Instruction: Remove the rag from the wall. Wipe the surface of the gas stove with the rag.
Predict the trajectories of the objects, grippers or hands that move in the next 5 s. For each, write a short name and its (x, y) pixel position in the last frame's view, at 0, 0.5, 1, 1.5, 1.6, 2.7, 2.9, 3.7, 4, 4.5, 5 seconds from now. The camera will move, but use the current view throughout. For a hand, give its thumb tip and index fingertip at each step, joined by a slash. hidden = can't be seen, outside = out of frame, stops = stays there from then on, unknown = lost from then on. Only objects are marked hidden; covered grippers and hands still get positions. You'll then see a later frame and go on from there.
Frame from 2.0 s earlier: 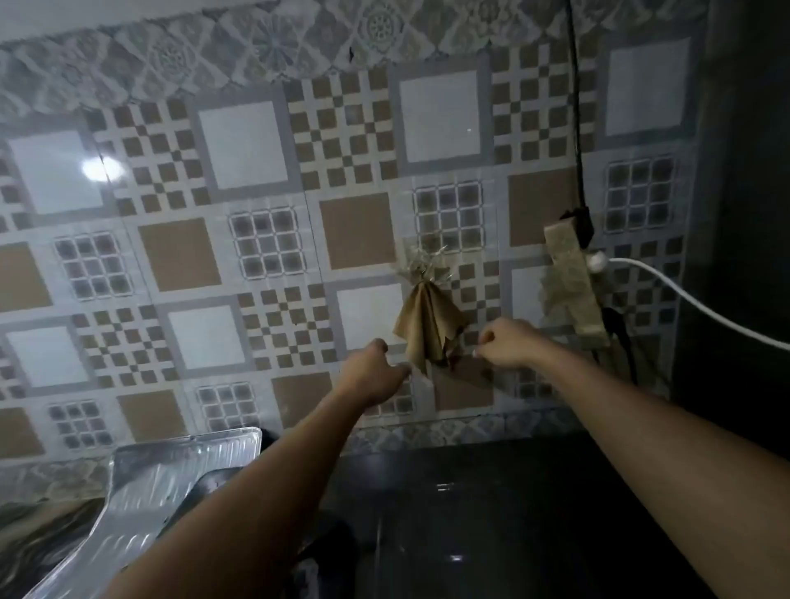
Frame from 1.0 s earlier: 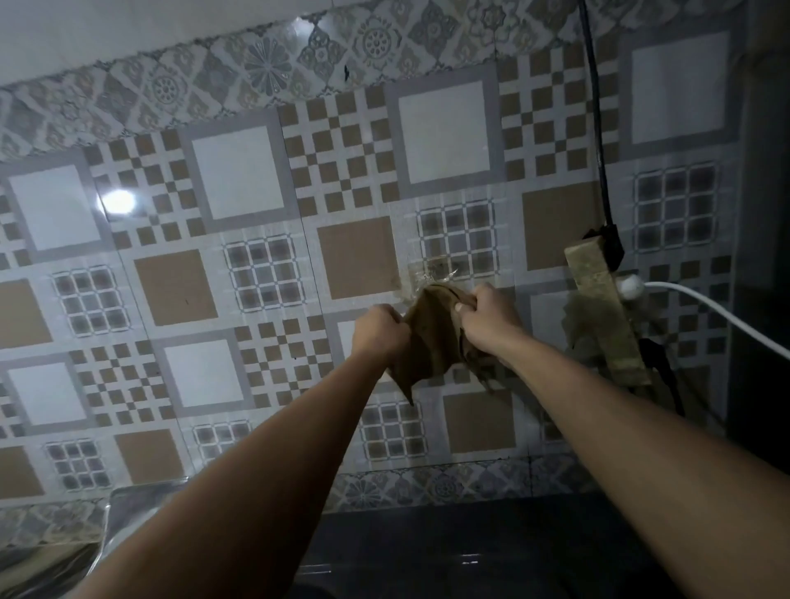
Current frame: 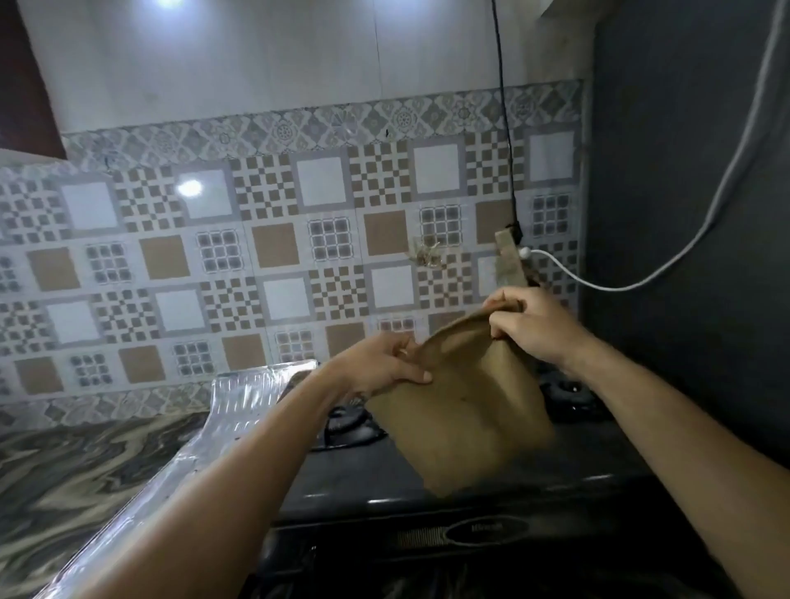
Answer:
tan cleaning rag: (467, 401) (548, 575) outside outside outside (783, 419) (709, 450) (694, 449) (648, 468) (660, 452) (658, 420)
left hand: (429, 377)/(420, 373) (485, 521)/(469, 558) outside outside outside (573, 510)/(523, 447) (574, 527)/(518, 465) stops
right hand: (489, 323)/(479, 326) (595, 525)/(595, 532) outside outside outside (768, 430)/(765, 430) (697, 464)/(686, 449) (674, 470)/(661, 447) (647, 474)/(650, 496) (639, 478)/(624, 473) (669, 425)/(668, 429)

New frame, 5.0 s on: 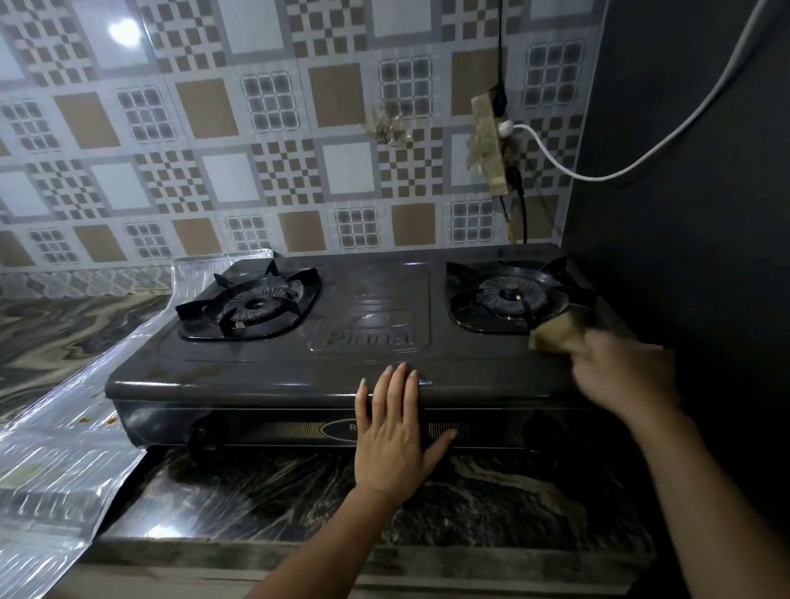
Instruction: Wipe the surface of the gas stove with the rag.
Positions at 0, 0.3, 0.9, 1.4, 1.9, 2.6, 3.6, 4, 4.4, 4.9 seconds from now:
tan cleaning rag: (570, 336) (484, 370) (500, 378) (588, 331) (634, 295) (681, 288) (594, 377) (632, 329) (617, 367) (602, 317)
left hand: (450, 428)/(408, 374) (449, 427)/(408, 375) (448, 426)/(407, 373) (450, 426)/(408, 374) (450, 427)/(409, 375) (530, 407)/(482, 330) (549, 415)/(520, 338) (549, 416)/(517, 339) (520, 348)/(488, 301) (501, 327)/(458, 276)
right hand: (584, 343)/(585, 346) (469, 383)/(449, 367) (487, 410)/(470, 387) (612, 350)/(604, 337) (640, 312)/(627, 306) (699, 301)/(694, 275) (570, 398)/(556, 377) (632, 348)/(630, 330) (618, 371)/(602, 370) (619, 339)/(610, 341)

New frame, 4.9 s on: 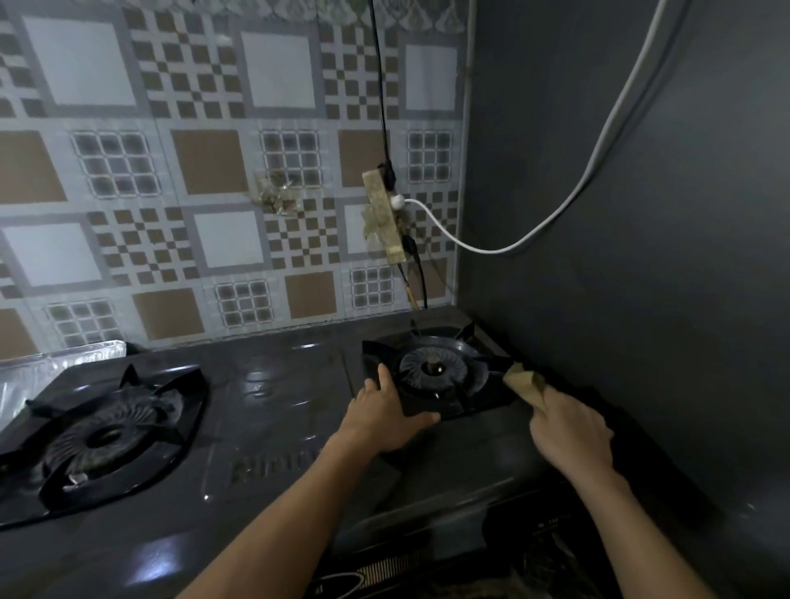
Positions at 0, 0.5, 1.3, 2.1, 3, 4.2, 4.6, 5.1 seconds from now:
tan cleaning rag: (527, 387) (508, 396) (505, 447) (493, 334) (492, 297) (473, 309) (440, 314) (437, 309)
left hand: (438, 413)/(379, 358) (437, 419)/(382, 360) (436, 418)/(383, 363) (416, 381)/(378, 370) stops
right hand: (547, 408)/(538, 409) (529, 414)/(519, 406) (480, 465)/(455, 447) (497, 334)/(497, 349) (497, 293)/(493, 296) (462, 297)/(464, 301) (440, 309)/(443, 316) (442, 302)/(445, 306)

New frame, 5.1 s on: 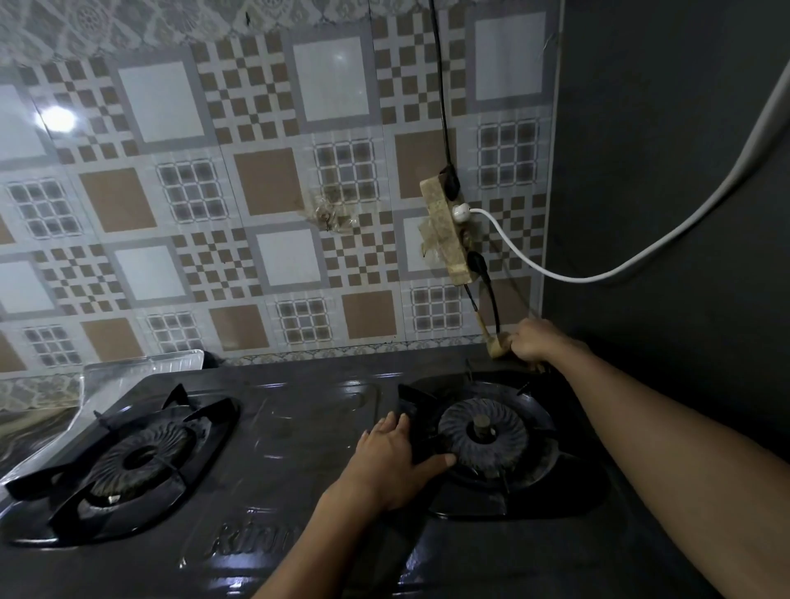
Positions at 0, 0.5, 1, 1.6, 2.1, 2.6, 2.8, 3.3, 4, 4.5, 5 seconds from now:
tan cleaning rag: (504, 346) (499, 326) (518, 315) (505, 346) (492, 359) (447, 351) (468, 358) (422, 365) (410, 373) (388, 365) (420, 305)
left hand: (451, 453)/(410, 403) (451, 452)/(408, 403) (449, 452)/(404, 401) (451, 453)/(404, 402) (449, 453)/(405, 402) (449, 449)/(404, 402) (451, 451)/(403, 404) (449, 448)/(402, 402) (453, 451)/(402, 402) (452, 452)/(403, 403) (382, 482)/(341, 454)
right hand: (510, 338)/(516, 342) (508, 317)/(508, 327) (520, 300)/(515, 308) (488, 335)/(496, 339) (488, 351)/(496, 358) (459, 345)/(457, 358) (459, 341)/(464, 347) (426, 351)/(432, 361) (414, 355)/(412, 368) (404, 357)/(398, 366) (420, 295)/(420, 296)

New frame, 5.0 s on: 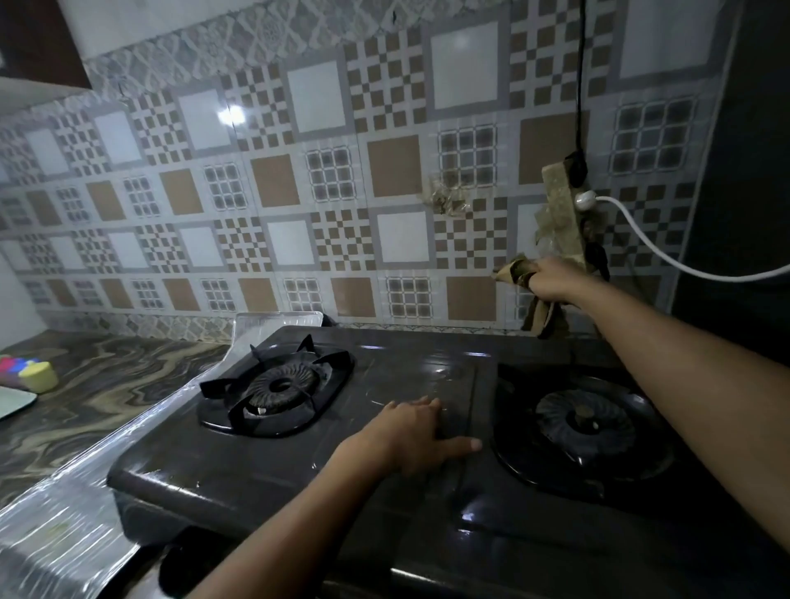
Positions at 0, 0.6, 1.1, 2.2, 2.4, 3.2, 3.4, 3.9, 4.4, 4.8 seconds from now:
tan cleaning rag: (528, 290) (433, 372) (442, 390) (361, 572) (454, 546) (491, 512) (511, 512) outside (415, 542) (315, 559)
left hand: (478, 441)/(439, 413) (445, 480)/(416, 428) (389, 555)/(380, 487) outside/(338, 502) outside/(337, 500) outside/(337, 500) outside/(335, 502) (318, 598)/(304, 473) (273, 596)/(246, 480) (267, 581)/(245, 479)
right hand: (530, 280)/(529, 282) (439, 363)/(442, 368) (437, 377)/(445, 371) outside/(369, 542) (457, 546)/(452, 499) (528, 573)/(512, 488) (536, 540)/(527, 498) outside/(361, 577) (388, 535)/(403, 478) (325, 569)/(323, 517)

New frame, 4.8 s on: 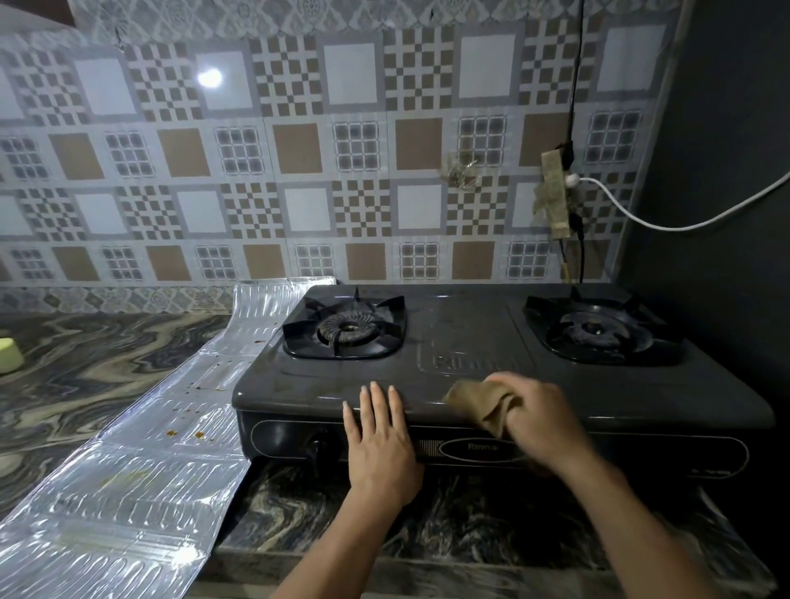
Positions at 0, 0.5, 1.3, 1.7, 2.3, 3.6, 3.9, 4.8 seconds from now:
tan cleaning rag: (485, 403) (471, 388) (446, 389) (443, 388) (483, 380) (557, 337) (513, 338) (471, 333)
left hand: (417, 446)/(385, 379) (407, 441)/(383, 378) (405, 434)/(381, 378) (405, 437)/(381, 378) (399, 427)/(382, 377) (447, 402)/(399, 362) (457, 381)/(420, 362) (454, 371)/(428, 362)
right hand: (502, 401)/(479, 381) (456, 396)/(440, 374) (435, 399)/(410, 378) (429, 397)/(409, 375) (450, 389)/(437, 364) (543, 301)/(540, 304) (494, 322)/(479, 323) (454, 330)/(433, 327)

